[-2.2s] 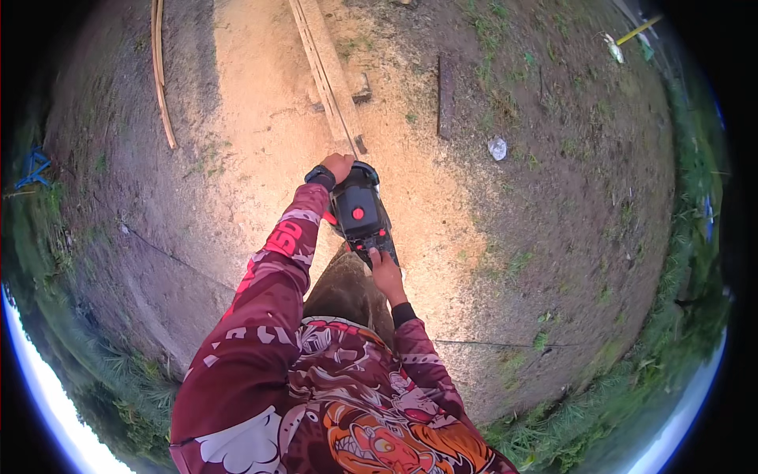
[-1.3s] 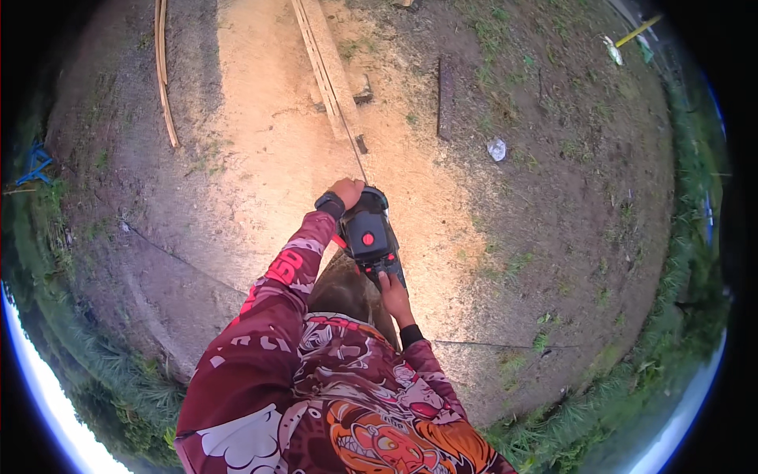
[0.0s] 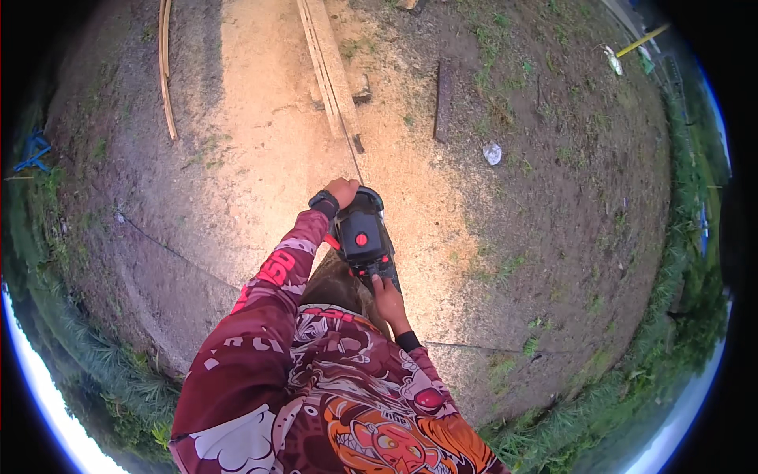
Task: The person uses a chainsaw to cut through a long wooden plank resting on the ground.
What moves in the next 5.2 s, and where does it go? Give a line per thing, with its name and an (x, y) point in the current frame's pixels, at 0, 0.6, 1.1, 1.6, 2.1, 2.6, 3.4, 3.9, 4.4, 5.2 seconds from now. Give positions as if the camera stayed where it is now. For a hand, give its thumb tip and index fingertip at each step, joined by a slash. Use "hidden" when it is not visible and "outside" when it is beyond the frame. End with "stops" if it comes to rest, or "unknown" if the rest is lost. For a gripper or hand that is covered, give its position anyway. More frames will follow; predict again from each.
black and red chainsaw: (361, 233) (350, 193) (376, 200) (338, 181) (300, 207) (298, 204) (300, 175) (339, 89) outside outside
left hand: (355, 184)/(350, 187) (343, 149)/(339, 151) (349, 149)/(345, 164) (290, 202)/(279, 195) (251, 243)/(272, 247) (250, 243)/(271, 246) (251, 209)/(271, 212) (286, 124)/(303, 129) (320, 27)/(346, 24) outside
right hand: (377, 274)/(379, 280) (362, 232)/(369, 244) (418, 243)/(427, 255) (400, 163)/(417, 163) (342, 169)/(364, 157) (338, 167)/(360, 157) (339, 136)/(363, 130) (383, 54)/(396, 61) outside outside

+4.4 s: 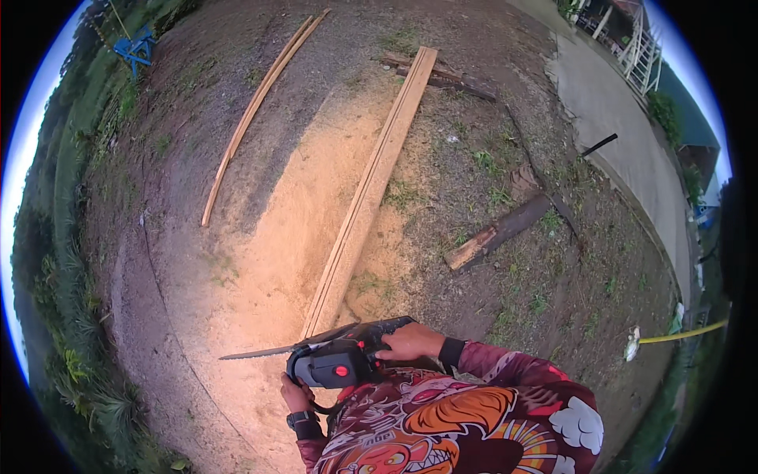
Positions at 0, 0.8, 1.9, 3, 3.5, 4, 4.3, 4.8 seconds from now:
black and red chainsaw: (334, 361) (392, 247) (459, 312) (394, 425) (400, 454) (399, 465) outside outside
left hand: (279, 370)/(299, 380) (338, 292)/(363, 294) (487, 371)/(493, 349) (422, 455)/(426, 439) outside/(434, 469) outside outside outside
right hand: (379, 353)/(394, 342) (429, 209)/(436, 208) (434, 269)/(422, 260) (370, 397)/(363, 377) (376, 440)/(368, 423) (372, 455)/(362, 440) (356, 468)/(346, 454) (276, 465)/(279, 450)

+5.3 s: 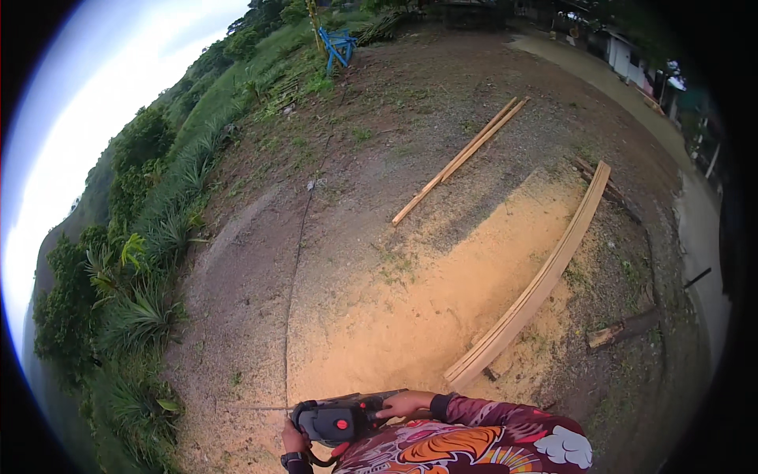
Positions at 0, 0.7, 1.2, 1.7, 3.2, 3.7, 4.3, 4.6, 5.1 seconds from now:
black and red chainsaw: (336, 419) (337, 427) (314, 470) outside outside outside outside outside outside
left hand: (287, 417)/(300, 427) (331, 393)/(329, 393) (335, 457)/(328, 453) (330, 472)/(324, 466) (316, 461)/(324, 457) (309, 472)/(303, 467) outside outside (356, 467)/(348, 464)
right hand: (378, 412)/(390, 410) (347, 461)/(352, 468) outside outside outside outside outside outside outside

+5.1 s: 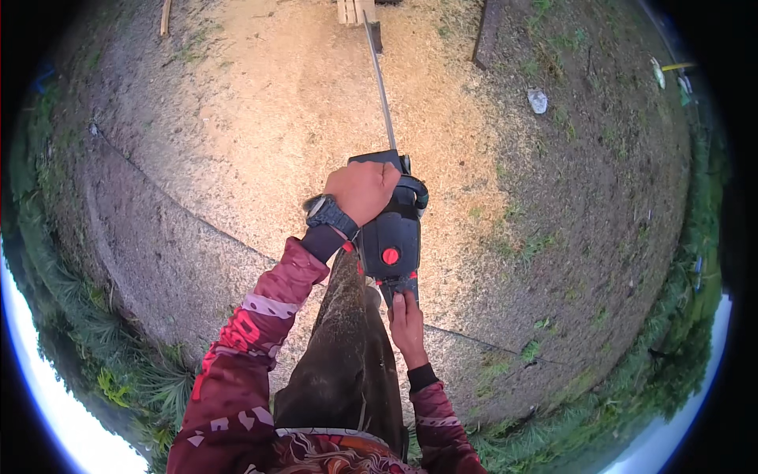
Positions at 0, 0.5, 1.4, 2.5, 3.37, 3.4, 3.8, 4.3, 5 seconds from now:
black and red chainsaw: (390, 232) (386, 224) (388, 222) (384, 215) (381, 198) (381, 197) (378, 178) (377, 181) (373, 166)
left hand: (391, 165)/(378, 182) (390, 157)/(376, 174) (392, 156)/(377, 172) (389, 154)/(378, 160) (385, 138)/(378, 140) (385, 138)/(379, 140) (382, 114)/(372, 118) (382, 122)/(371, 124) (373, 107)/(368, 109)
right hand: (399, 293)/(397, 291) (394, 284)/(392, 282) (396, 280)/(390, 283) (392, 270)/(386, 274) (387, 251)/(382, 252) (388, 251)/(382, 252) (386, 234)/(379, 237) (384, 235)/(380, 237) (380, 221)/(375, 225)

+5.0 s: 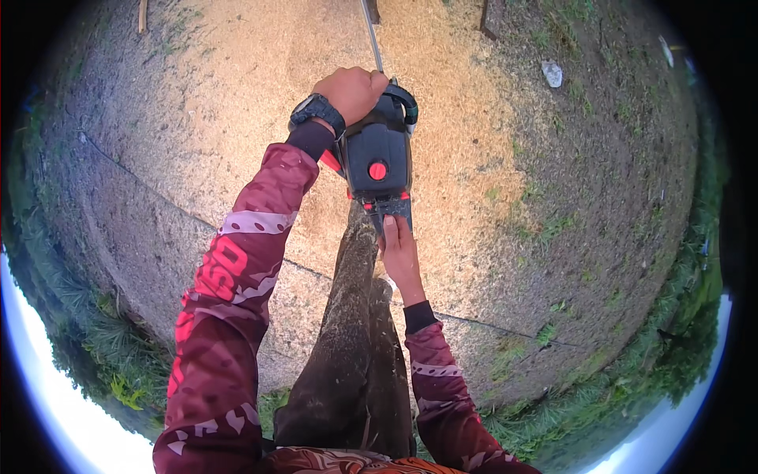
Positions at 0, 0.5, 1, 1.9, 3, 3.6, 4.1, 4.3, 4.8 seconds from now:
black and red chainsaw: (377, 152) (372, 128) (373, 136) (371, 116) (362, 78) (362, 79) (357, 60) (359, 65) (355, 37)
left hand: (372, 82)/(367, 84) (375, 55)/(364, 59) (373, 66)/(364, 69) (369, 47)/(360, 51) (361, 13)/(357, 17) (361, 16)/(355, 19) outside/(350, 3) (357, 7)/(354, 9) outside
right hand: (389, 216)/(383, 220) (387, 194)/(380, 199) (387, 200)/(380, 203) (383, 181)/(377, 186) (377, 142)/(369, 150) (375, 141)/(368, 148) (369, 118)/(363, 131) (374, 124)/(367, 135) (369, 94)/(362, 107)

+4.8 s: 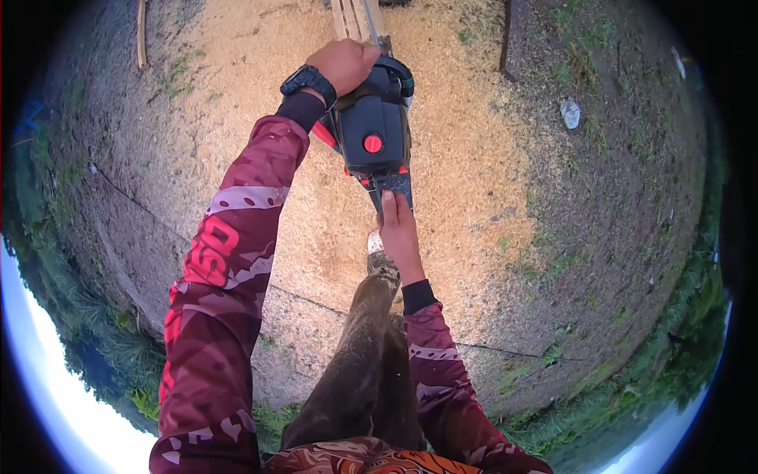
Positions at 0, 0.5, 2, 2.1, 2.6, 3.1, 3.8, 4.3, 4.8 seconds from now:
black and red chainsaw: (372, 126) (371, 127) (364, 90) (365, 89) (361, 64) (357, 61) (357, 44) (353, 28) (351, 18)
left hand: (371, 52)/(363, 55) (370, 54)/(361, 59) (362, 22)/(354, 27) (363, 21)/(356, 26) outside/(353, 5) outside/(347, 6) outside outside outside
right hand: (388, 190)/(381, 198) (389, 192)/(381, 200) (382, 156)/(376, 163) (385, 154)/(378, 160) (377, 126)/(369, 138) (374, 126)/(367, 136) (374, 107)/(367, 117) (369, 85)/(361, 98) (367, 73)/(361, 86)

